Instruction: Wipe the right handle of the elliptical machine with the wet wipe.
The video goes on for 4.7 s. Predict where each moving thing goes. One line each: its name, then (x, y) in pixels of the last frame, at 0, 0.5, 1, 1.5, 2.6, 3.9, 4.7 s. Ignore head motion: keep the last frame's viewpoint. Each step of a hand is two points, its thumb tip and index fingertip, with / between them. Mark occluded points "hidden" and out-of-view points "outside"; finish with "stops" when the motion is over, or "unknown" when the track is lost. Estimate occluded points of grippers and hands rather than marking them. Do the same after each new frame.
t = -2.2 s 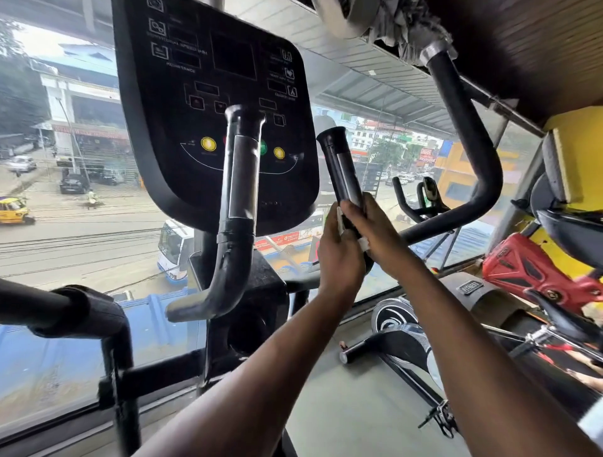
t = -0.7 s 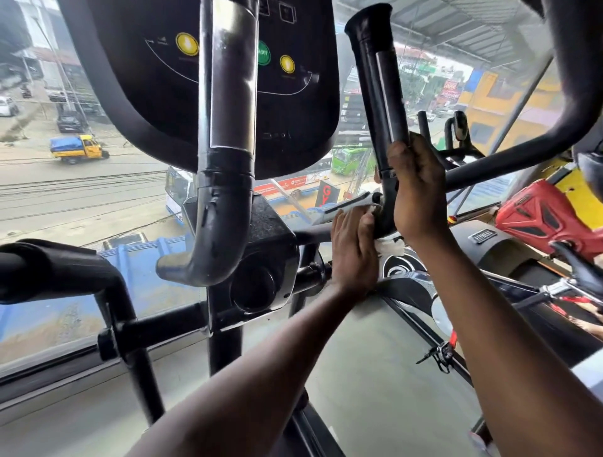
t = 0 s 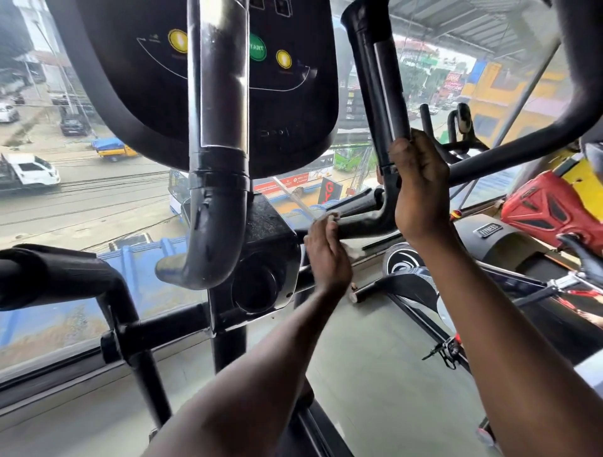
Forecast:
white wet wipe: (343, 240) (321, 226) (313, 226) (317, 225) hidden hidden (335, 32)
left hand: (325, 223)/(334, 219) (329, 223)/(322, 215) (327, 225)/(314, 219) (330, 223)/(322, 221) (383, 206)/(393, 197) (355, 89)/(365, 121) (314, 41)/(327, 74)
right hand: (397, 141)/(395, 155) (398, 144)/(398, 158) (399, 143)/(397, 157) (400, 145)/(400, 160) (433, 158)/(424, 146) (377, 146)/(393, 160) (339, 30)/(334, 16)

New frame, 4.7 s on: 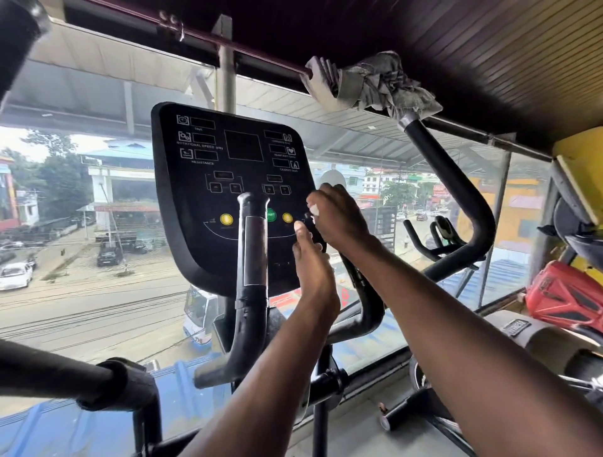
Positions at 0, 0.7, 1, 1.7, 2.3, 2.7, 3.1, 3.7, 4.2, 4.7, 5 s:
white wet wipe: (314, 210) (326, 203) (356, 252) (372, 302) (374, 312) (373, 318) (372, 336) (365, 338) (364, 343) (354, 347) (343, 342)
left hand: (300, 224)/(311, 232) (303, 210)/(309, 222) (340, 210)/(346, 229) (365, 241)/(351, 240) (377, 275)/(368, 278) (383, 279)/(376, 289) (385, 279)/(376, 288) (382, 283)/(382, 292) (385, 288)/(399, 307) (394, 293)/(379, 304) (388, 294)/(362, 296)
right hand: (316, 210)/(312, 203) (334, 185)/(328, 206) (353, 232)/(344, 251) (383, 287)/(367, 293) (386, 299)/(364, 297) (379, 310)/(370, 317) (371, 330)/(364, 326) (365, 339)/(350, 330) (354, 341)/(358, 341) (342, 345)/(346, 341) (337, 346)/(335, 335)

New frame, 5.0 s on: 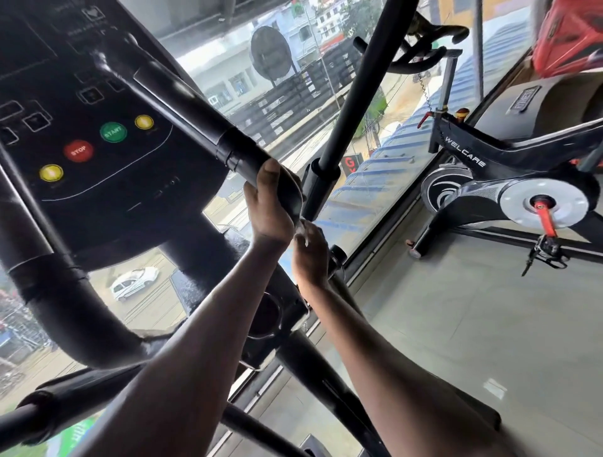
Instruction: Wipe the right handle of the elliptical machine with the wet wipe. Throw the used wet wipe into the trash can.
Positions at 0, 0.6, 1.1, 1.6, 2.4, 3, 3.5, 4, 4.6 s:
left hand: (282, 153)/(279, 171) (285, 161)/(279, 175) (271, 161)/(277, 165) (169, 127)/(232, 128) (98, 123)/(176, 109) (240, 176)/(257, 162) unknown
right hand: (296, 237)/(291, 227) (300, 227)/(291, 231) (302, 188)/(282, 192) (255, 155)/(256, 159) (134, 133)/(174, 106) (272, 178)/(266, 173) unknown

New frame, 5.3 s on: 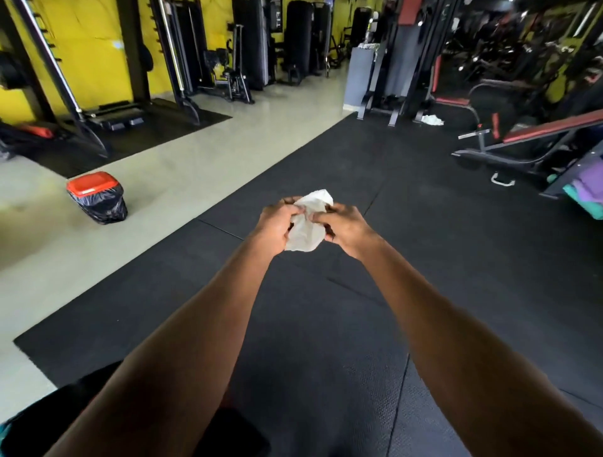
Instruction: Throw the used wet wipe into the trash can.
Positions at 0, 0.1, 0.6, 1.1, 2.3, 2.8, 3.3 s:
white wet wipe: (307, 221) (311, 199) (231, 149) (168, 115) (56, 108) (45, 116) (54, 136)
left hand: (305, 202)/(305, 201) (310, 176)/(307, 190) (216, 147)/(220, 143) (155, 116)/(153, 110) (53, 108)/(50, 106) (43, 117)/(40, 114) (51, 139)/(51, 136)
right hand: (312, 217)/(312, 212) (314, 191)/(314, 189) (238, 147)/(230, 138) (165, 102)/(167, 106) (56, 108)/(54, 105) (42, 113)/(45, 116) (55, 135)/(56, 136)

